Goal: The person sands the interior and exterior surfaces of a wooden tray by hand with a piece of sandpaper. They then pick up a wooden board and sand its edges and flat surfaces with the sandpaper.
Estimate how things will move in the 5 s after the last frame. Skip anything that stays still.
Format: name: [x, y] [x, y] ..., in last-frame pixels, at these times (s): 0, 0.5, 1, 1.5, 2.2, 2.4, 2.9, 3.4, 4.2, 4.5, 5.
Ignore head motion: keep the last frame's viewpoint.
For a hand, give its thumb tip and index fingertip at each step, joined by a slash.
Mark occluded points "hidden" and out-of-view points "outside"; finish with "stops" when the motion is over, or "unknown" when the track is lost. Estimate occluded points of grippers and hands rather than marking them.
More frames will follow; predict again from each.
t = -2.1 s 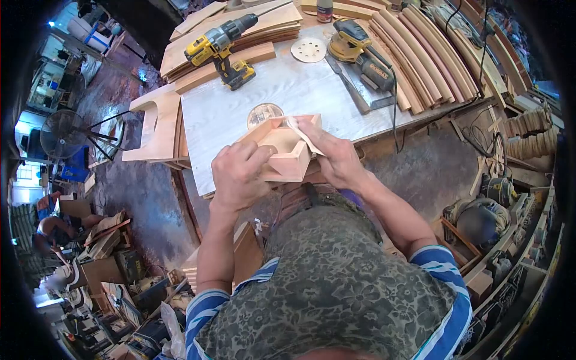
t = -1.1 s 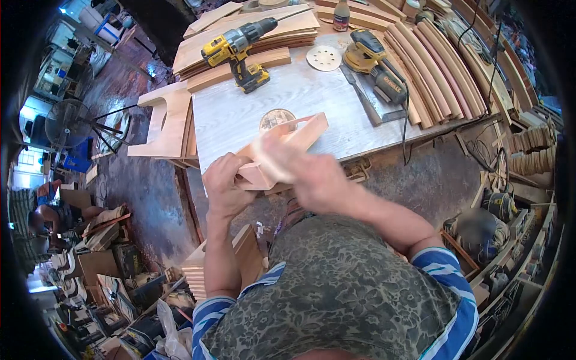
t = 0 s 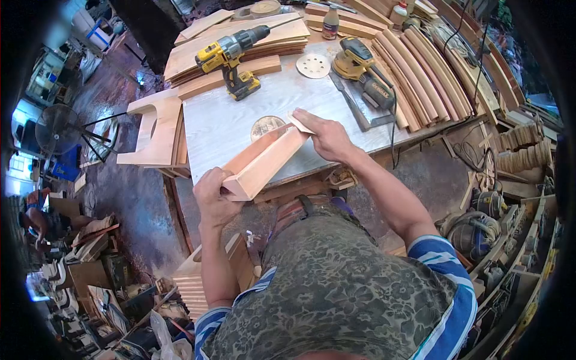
wooden tray with handle slots: [264, 162] [262, 156] [265, 158] [278, 164] [285, 156] [287, 151] [294, 144] [285, 144] [279, 147] [276, 144] [297, 156]
folded sandpaper disc: [300, 125] [285, 134] [302, 131] [315, 144] [321, 156] [315, 182] [320, 148] [323, 137] [322, 126] [326, 140] [333, 157]
left hand: [243, 182]/[231, 179] [233, 181]/[223, 180] [248, 180]/[237, 173] [273, 193]/[272, 185] [285, 189]/[285, 184] [284, 185]/[281, 181] [274, 175]/[276, 169] [259, 176]/[258, 167] [259, 163]/[257, 128] [322, 163]/[318, 137] [330, 166]/[317, 157]
right hand: [314, 135]/[292, 113] [303, 148]/[284, 122] [322, 138]/[298, 118] [333, 158]/[311, 140] [330, 164]/[315, 148] [318, 190]/[307, 173] [324, 158]/[319, 142] [338, 145]/[324, 128] [327, 139]/[319, 119] [335, 151]/[326, 131] [338, 167]/[327, 146]

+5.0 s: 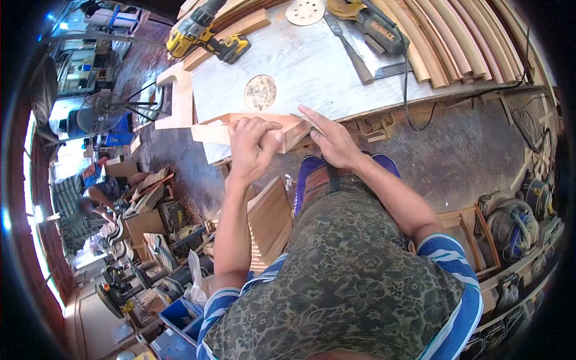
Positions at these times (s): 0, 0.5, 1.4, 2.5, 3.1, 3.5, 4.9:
wooden tray with handle slots: [248, 131] [248, 135] [248, 135] [240, 135] [240, 137] [241, 139] [254, 142]
folded sandpaper disc: [309, 121] [284, 136] [300, 123] [307, 113] [287, 118] [300, 119] [330, 106]
left hand: [286, 139]/[278, 127] [279, 141]/[269, 131] [281, 141]/[269, 134] [278, 135]/[270, 127] [274, 137]/[271, 127] [274, 140]/[272, 131] [271, 152]/[263, 145]
right hand: [314, 133]/[301, 109] [306, 154]/[281, 125] [313, 138]/[299, 109] [309, 125]/[308, 116] [292, 106]/[294, 116] [300, 106]/[300, 115] [333, 117]/[332, 94]

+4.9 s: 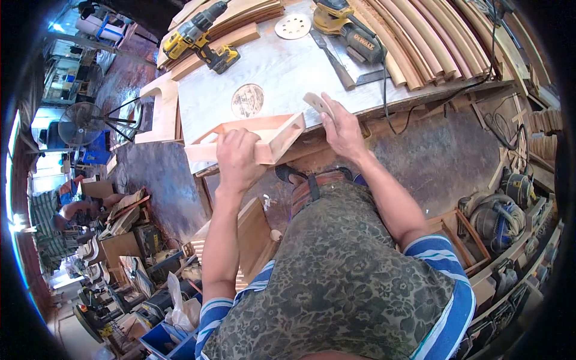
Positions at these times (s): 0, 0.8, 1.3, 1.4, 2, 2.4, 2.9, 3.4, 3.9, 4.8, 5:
wooden tray with handle slots: [248, 138] [263, 130] [263, 129] [270, 131] [242, 117] [258, 114] [266, 146] stops
folded sandpaper disc: [319, 105] [314, 114] [304, 100] [325, 103] [333, 94] [313, 77] [283, 129] [294, 114] [276, 114] [280, 109] [299, 102]
left hand: [263, 149]/[257, 139] [298, 141]/[284, 137] [294, 143]/[279, 137] [293, 149]/[278, 143] [223, 138]/[194, 108] [265, 129]/[245, 103] [271, 149]/[259, 137] [276, 153]/[257, 140] [267, 153]/[260, 137] [261, 157]/[257, 149] [267, 157]/[259, 151]
right hand: [322, 115]/[321, 94] [327, 124]/[314, 105] [322, 125]/[308, 106] [337, 112]/[326, 98] [339, 99]/[333, 87] [319, 91]/[314, 76] [307, 136]/[277, 113] [310, 131]/[290, 108] [285, 115]/[289, 118] [286, 109]/[288, 107] [307, 114]/[307, 108]

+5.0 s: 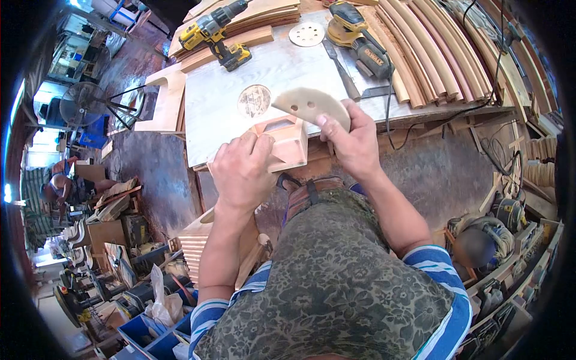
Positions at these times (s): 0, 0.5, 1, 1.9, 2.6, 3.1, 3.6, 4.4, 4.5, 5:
wooden tray with handle slots: [273, 144] [272, 144] [269, 146] [266, 142] [263, 140] [272, 130] [275, 118] [277, 114] [276, 115] [273, 129]
folded sandpaper disc: [311, 106] [287, 133] [290, 130] [300, 111] [285, 118] [300, 105] [301, 101] [304, 99] [299, 100] [284, 125]
left hand: [273, 156]/[266, 148] [270, 159]/[266, 150] [267, 174]/[265, 168] [256, 171]/[257, 162] [262, 161]/[256, 151] [262, 154]/[257, 136] [264, 135]/[258, 117] [263, 131]/[253, 113] [264, 130]/[253, 117] [270, 152]/[257, 132]
right hand: [317, 118]/[316, 112] [314, 148]/[291, 129] [315, 141]/[295, 127] [314, 122]/[299, 106] [307, 133]/[291, 115] [305, 116]/[297, 100] [308, 120]/[301, 104] [310, 117]/[302, 113] [308, 120]/[300, 103] [301, 150]/[296, 114]

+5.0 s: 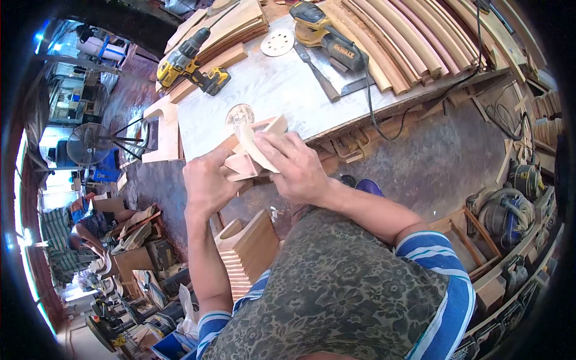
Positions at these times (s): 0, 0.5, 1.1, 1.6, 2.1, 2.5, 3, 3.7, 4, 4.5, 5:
wooden tray with handle slots: [248, 151] [249, 146] [242, 127] [242, 119] [237, 114] [236, 108] [227, 111] [233, 137] [240, 150] [237, 156] [234, 154]
folded sandpaper disc: [253, 148] [272, 127] [256, 118] [259, 111] [278, 110] [275, 107] [233, 83] [324, 97] [318, 94] [283, 111] [270, 105]
left hand: [249, 174]/[234, 157] [242, 164]/[231, 150] [235, 146]/[223, 133] [230, 131]/[221, 114] [227, 117]/[220, 101] [227, 107]/[220, 94] [227, 107]/[219, 92] [211, 167]/[201, 147] [224, 185]/[211, 169] [231, 189]/[222, 176] [231, 185]/[221, 167]
right hand: [275, 168]/[261, 136] [284, 143]/[274, 124] [270, 141]/[260, 111] [271, 135]/[268, 113] [277, 128]/[273, 100] [273, 124]/[268, 102] [249, 116]/[248, 90] [332, 106]/[325, 104] [326, 102]/[322, 95] [300, 120]/[279, 97] [287, 114]/[267, 93]

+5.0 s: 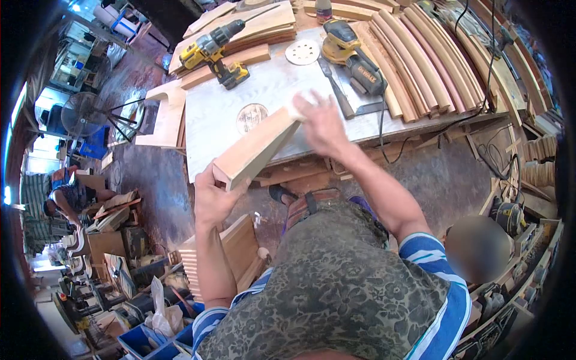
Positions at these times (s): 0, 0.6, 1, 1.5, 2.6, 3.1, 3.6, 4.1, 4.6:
wooden tray with handle slots: [256, 149] [255, 150] [261, 145] [278, 142] [280, 123] [295, 124] [299, 112] [287, 124] [305, 109]
folded sandpaper disc: [295, 110] [289, 119] [293, 118] [332, 111] [279, 105] [293, 104] [320, 76] [289, 109] [358, 74]
left hand: [248, 179]/[239, 159] [253, 177]/[245, 158] [255, 168]/[248, 151] [281, 139]/[270, 117] [308, 113]/[283, 92] [317, 117]/[300, 99] [306, 124]/[284, 107] [306, 127]/[281, 110] [310, 130]/[284, 112]
right hand: [310, 121]/[294, 98] [302, 128]/[288, 106] [312, 132]/[290, 105] [343, 127]/[332, 101] [314, 119]/[279, 94] [323, 122]/[293, 94] [343, 89]/[316, 65] [330, 110]/[296, 91] [371, 89]/[358, 64]

